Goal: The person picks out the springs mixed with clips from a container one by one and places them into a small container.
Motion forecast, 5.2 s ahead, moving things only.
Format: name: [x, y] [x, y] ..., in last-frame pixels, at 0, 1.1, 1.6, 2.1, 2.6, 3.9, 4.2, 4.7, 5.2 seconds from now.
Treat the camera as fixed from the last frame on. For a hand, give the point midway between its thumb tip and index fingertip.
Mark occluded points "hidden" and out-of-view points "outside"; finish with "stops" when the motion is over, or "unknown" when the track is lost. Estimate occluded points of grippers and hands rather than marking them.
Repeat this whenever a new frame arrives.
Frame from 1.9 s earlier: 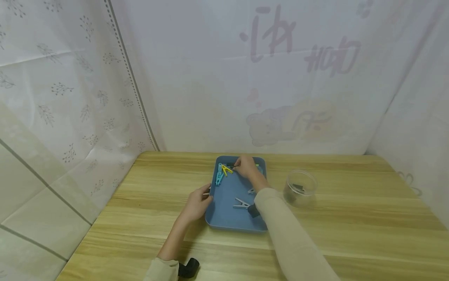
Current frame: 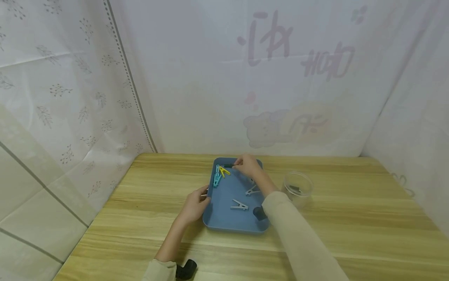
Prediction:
small black spring: [234, 165] [235, 167] [236, 167] [236, 168] [237, 168] [245, 173] [247, 175] [251, 178] [253, 180]
right hand: [242, 167] [244, 168] [244, 169] [245, 169] [247, 171] [255, 176] [257, 177] [261, 181] [263, 183]

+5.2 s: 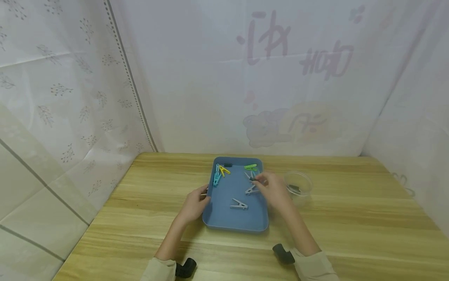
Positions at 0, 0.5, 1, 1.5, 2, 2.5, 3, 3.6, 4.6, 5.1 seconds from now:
small black spring: [253, 180] [254, 179] [256, 179] [257, 177] [260, 176] [265, 174] [269, 173] [277, 171] [289, 169] [295, 169]
right hand: [262, 182] [264, 181] [266, 181] [268, 180] [271, 178] [275, 175] [280, 175] [287, 173] [300, 172] [306, 172]

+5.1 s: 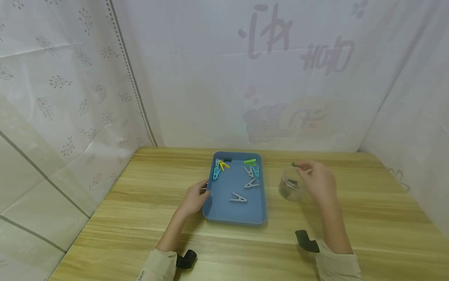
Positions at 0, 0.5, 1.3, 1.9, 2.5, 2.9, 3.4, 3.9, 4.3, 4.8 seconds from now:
right hand: [305, 167] [310, 167] [307, 173] [304, 176] [305, 174] [306, 172] [306, 170] [302, 168] [298, 168] [289, 168]

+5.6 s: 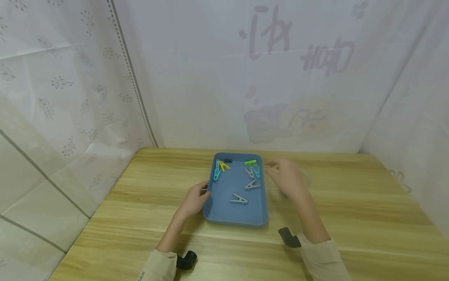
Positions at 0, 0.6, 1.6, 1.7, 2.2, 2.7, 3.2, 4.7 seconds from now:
right hand: [274, 166] [261, 163] [248, 158] [248, 159] [243, 161] [242, 158] [239, 159] [236, 163]

